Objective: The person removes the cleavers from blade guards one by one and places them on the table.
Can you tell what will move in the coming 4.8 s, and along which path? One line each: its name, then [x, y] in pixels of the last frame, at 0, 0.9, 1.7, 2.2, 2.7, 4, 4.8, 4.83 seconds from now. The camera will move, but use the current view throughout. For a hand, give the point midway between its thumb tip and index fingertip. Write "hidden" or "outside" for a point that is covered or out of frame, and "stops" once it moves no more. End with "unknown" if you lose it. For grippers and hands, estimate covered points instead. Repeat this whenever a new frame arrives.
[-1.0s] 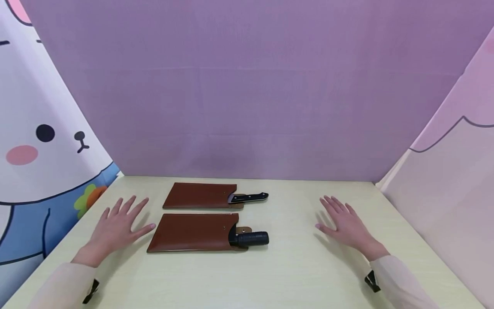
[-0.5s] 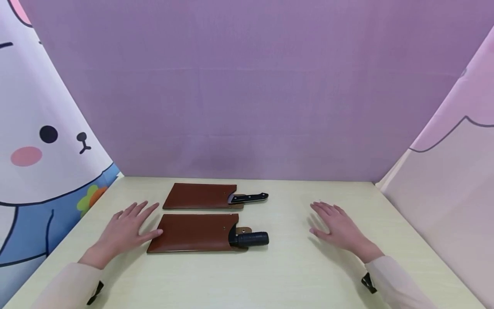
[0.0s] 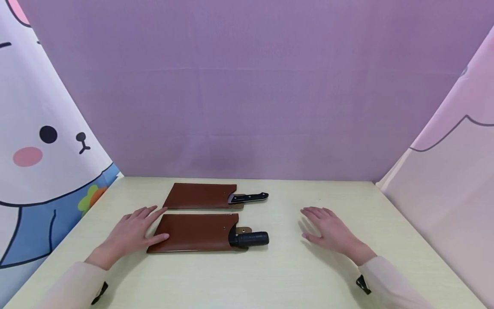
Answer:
left hand: [164, 223] [185, 229] [200, 232] stops
right hand: [301, 223] [278, 232] [256, 237] [246, 239] [241, 242] stops

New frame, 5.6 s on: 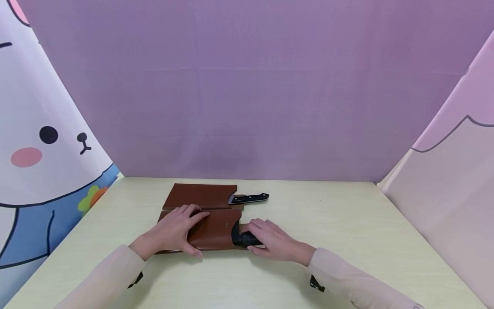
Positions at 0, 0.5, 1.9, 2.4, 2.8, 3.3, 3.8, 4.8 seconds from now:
black-bladed cleaver: [242, 238] [243, 238] [243, 237] [243, 236] [244, 236] [245, 236] [247, 235] [252, 234]
right hand: [244, 242] [245, 241] [250, 241] [252, 242] [253, 242] [256, 241] [259, 242] [267, 242]

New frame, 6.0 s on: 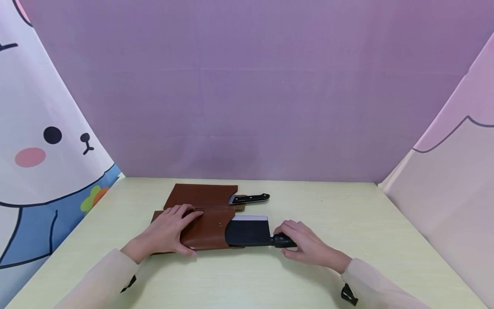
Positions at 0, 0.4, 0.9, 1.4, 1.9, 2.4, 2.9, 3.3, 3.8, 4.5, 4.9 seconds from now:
black-bladed cleaver: [257, 233] [259, 234] [260, 234] [262, 235] [263, 234] [265, 234] [267, 235] [271, 234] [276, 233] [289, 235] [293, 237]
right hand: [277, 243] [281, 244] [285, 245] [288, 245] [292, 245] [296, 245] [300, 245] [304, 244] [311, 243] [324, 245] [327, 248]

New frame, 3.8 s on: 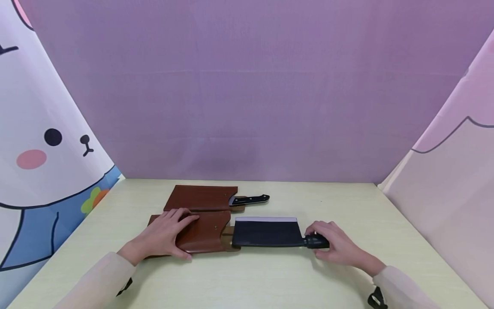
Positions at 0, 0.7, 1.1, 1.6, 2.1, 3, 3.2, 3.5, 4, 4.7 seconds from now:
black-bladed cleaver: [276, 233] [289, 236] [293, 238] stops
left hand: [194, 237] [194, 238] [195, 239] [195, 239] [194, 240] [193, 240] [194, 240] [196, 236] [197, 225] [200, 212]
right hand: [310, 244] [323, 246] [327, 249] [329, 249] [328, 249] [327, 249] [326, 248] [323, 243] [308, 234] [282, 219]

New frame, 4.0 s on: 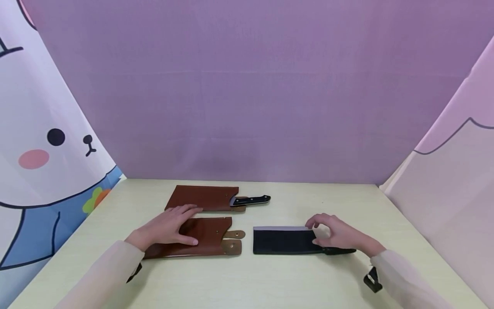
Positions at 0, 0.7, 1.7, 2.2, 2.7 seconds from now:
left hand: [198, 225] [201, 212] [204, 198] [206, 198] [208, 201]
right hand: [309, 235] [283, 220] [263, 199] [259, 198] [258, 201]

